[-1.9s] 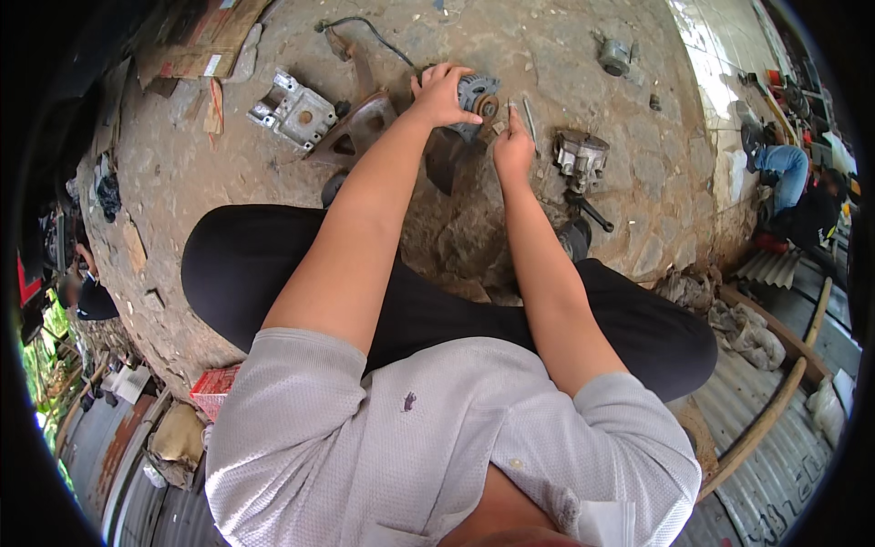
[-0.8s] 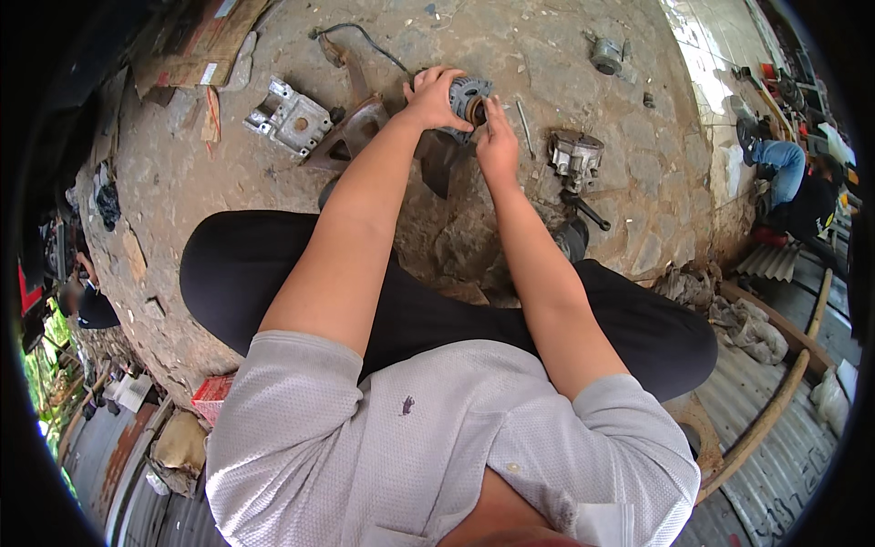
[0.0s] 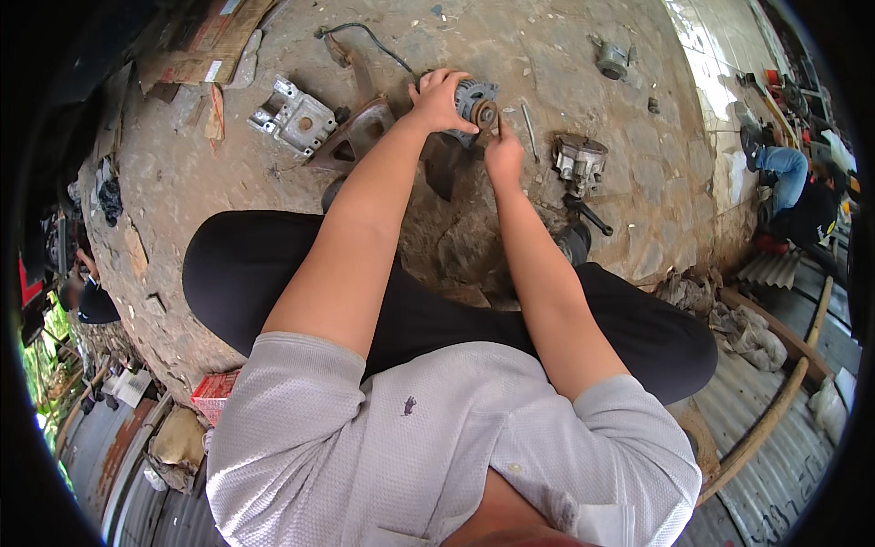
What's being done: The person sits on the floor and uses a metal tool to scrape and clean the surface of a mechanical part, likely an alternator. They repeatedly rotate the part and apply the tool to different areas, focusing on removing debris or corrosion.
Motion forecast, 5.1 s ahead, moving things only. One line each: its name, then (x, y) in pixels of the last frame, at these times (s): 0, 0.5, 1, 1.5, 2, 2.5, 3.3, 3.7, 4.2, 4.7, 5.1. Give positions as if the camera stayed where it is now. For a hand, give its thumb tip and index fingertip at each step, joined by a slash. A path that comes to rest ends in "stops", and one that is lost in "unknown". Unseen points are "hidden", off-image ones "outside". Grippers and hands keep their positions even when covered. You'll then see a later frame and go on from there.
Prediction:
grey alternator with rusty pulley: (470, 109) (471, 109) (464, 109) (460, 107) (453, 108) (453, 109) (460, 110) (464, 108) stops
thin metal scraping tool: (529, 129) (529, 129) (529, 129) (529, 129) (529, 129) (528, 125) (524, 120) (512, 145) (512, 153) (512, 149) (511, 144)
left hand: (471, 131)/(466, 76) (472, 131)/(465, 76) (478, 124)/(461, 75) (476, 115)/(457, 73) (464, 109)/(445, 73) (458, 113)/(444, 74) (472, 112)/(454, 73) (478, 113)/(457, 73) stops
right hand: (501, 135)/(504, 110) (498, 146)/(506, 118) (509, 180)/(517, 157) (437, 181)/(450, 186) (492, 134)/(493, 137) (511, 137)/(513, 132) (521, 133)/(523, 127) (514, 137)/(503, 138) stops

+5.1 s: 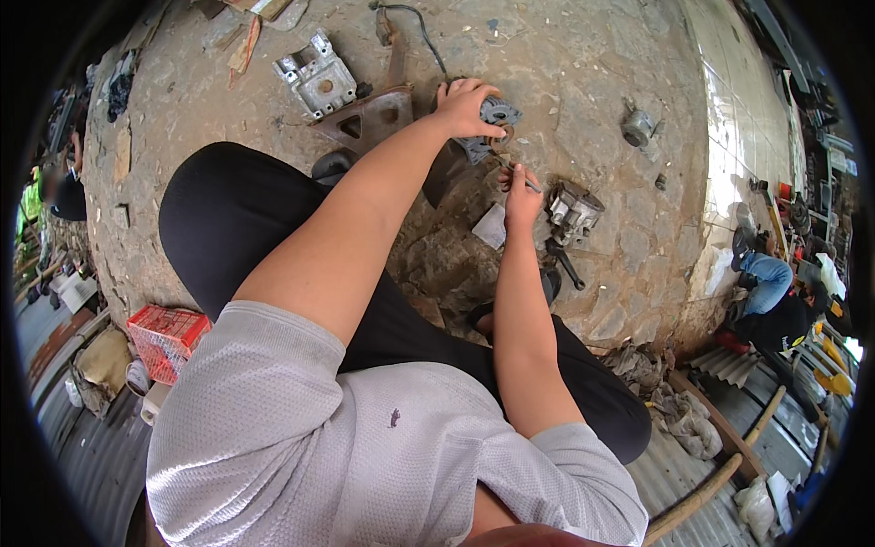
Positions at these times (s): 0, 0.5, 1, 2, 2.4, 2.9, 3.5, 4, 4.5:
thin metal scraping tool: (517, 174) (518, 178) (516, 178) (514, 175) (512, 175) (514, 174) (516, 176) (514, 173) (493, 176)
right hand: (518, 166)/(506, 167) (518, 164)/(507, 167) (516, 165)/(507, 166) (513, 164)/(504, 164) (511, 163)/(503, 165) (511, 164)/(502, 165) (511, 163)/(502, 167) (512, 160)/(500, 165) (495, 163)/(485, 171)

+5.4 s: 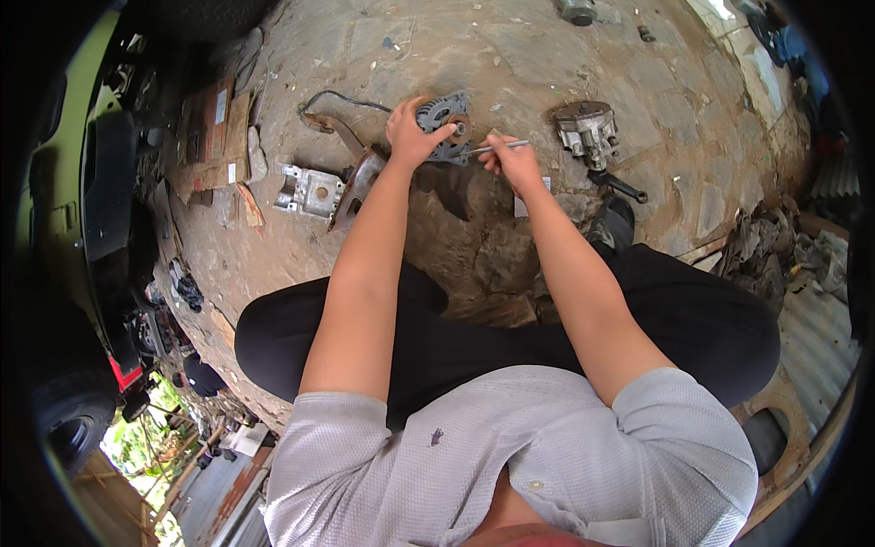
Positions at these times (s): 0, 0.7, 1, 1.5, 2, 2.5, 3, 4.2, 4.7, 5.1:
thin metal scraping tool: (496, 148) (490, 146) (493, 139) (507, 134) (513, 132) (513, 124) (495, 101) (485, 104) (482, 103) (496, 106)
right hand: (488, 138)/(483, 148) (490, 133)/(484, 141) (493, 128)/(488, 138) (501, 123)/(497, 133) (503, 124)/(497, 130) (505, 114)/(499, 122) (490, 92)/(484, 98) (479, 97)/(476, 101) (479, 94)/(481, 98) (490, 94)/(486, 105)

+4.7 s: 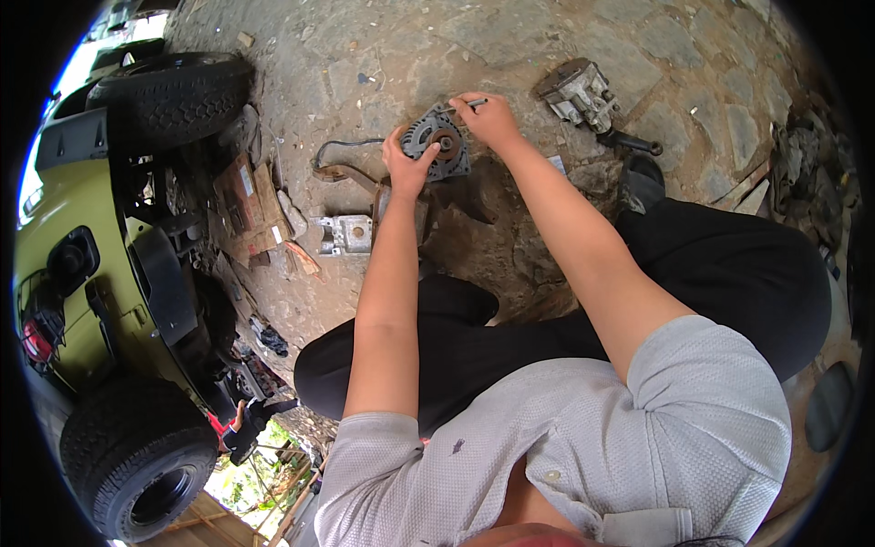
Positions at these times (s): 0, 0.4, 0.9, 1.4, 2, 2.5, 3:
thin metal scraping tool: (462, 107) (480, 103) (476, 104) (477, 98) (481, 98) (480, 94) (477, 103)
right hand: (454, 101)/(460, 101) (468, 94)/(472, 105) (468, 95)/(471, 107) (469, 91)/(467, 101) (476, 89)/(471, 95) (472, 88)/(471, 96) (467, 91)/(468, 96)

